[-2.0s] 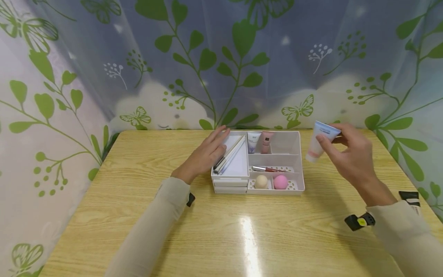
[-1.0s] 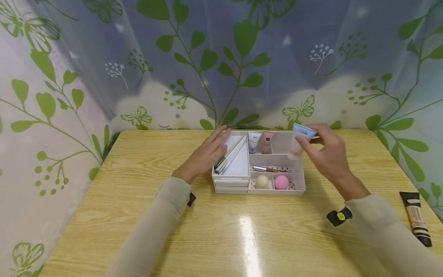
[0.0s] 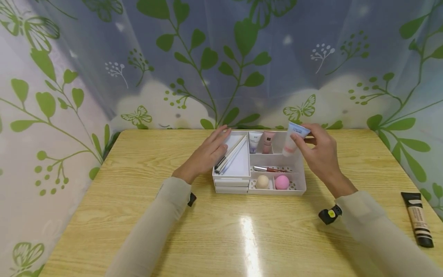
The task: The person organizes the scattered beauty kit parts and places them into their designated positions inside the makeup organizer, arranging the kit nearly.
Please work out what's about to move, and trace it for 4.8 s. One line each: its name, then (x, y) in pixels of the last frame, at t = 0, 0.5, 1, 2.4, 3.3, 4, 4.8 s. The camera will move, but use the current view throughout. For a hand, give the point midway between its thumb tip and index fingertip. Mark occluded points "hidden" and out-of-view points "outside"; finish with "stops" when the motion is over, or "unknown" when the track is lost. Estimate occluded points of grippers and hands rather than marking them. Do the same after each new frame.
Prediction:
light blue and pink cosmetic tube: (294, 138) (291, 139) (288, 142) (283, 143) stops
right hand: (291, 133) (289, 134) (286, 138) (285, 138) (291, 138) (303, 140) (312, 146)

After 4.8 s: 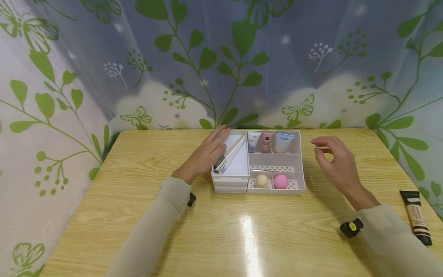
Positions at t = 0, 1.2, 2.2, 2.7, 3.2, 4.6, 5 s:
right hand: (311, 146) (328, 152) (337, 155) (345, 157) (352, 160) (375, 177) (381, 178)

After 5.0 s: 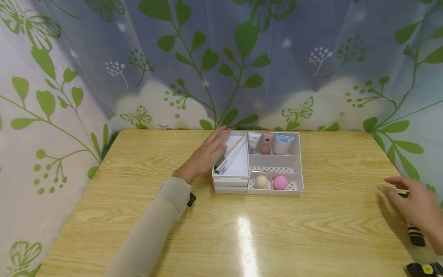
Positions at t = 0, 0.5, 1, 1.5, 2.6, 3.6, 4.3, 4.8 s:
black and beige foundation tube: (413, 229) (412, 221) (412, 223) (404, 215) (378, 185) (369, 180) (363, 170) (357, 167)
right hand: (378, 180) (393, 189) (392, 193) (392, 188) (378, 173) (373, 171) (371, 161) (365, 155)

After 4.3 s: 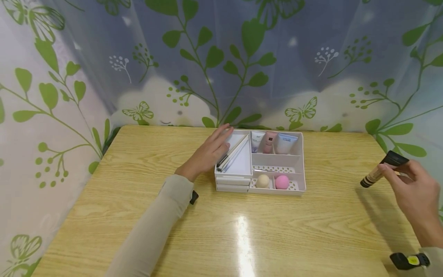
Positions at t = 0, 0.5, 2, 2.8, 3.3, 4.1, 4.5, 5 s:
black and beige foundation tube: (381, 170) (375, 166) (345, 141) (329, 138) (322, 136) (308, 136) (303, 138) (301, 139)
right hand: (374, 163) (368, 157) (340, 136) (326, 132) (320, 130) (306, 131) (301, 132) (298, 132)

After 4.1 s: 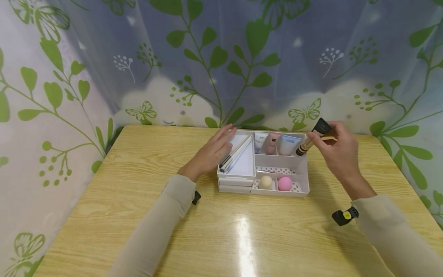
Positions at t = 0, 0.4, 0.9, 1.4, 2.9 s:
black and beige foundation tube: (311, 138) (306, 139) (305, 140) (301, 145) (300, 146)
right hand: (309, 132) (305, 134) (302, 133) (300, 134) (311, 131)

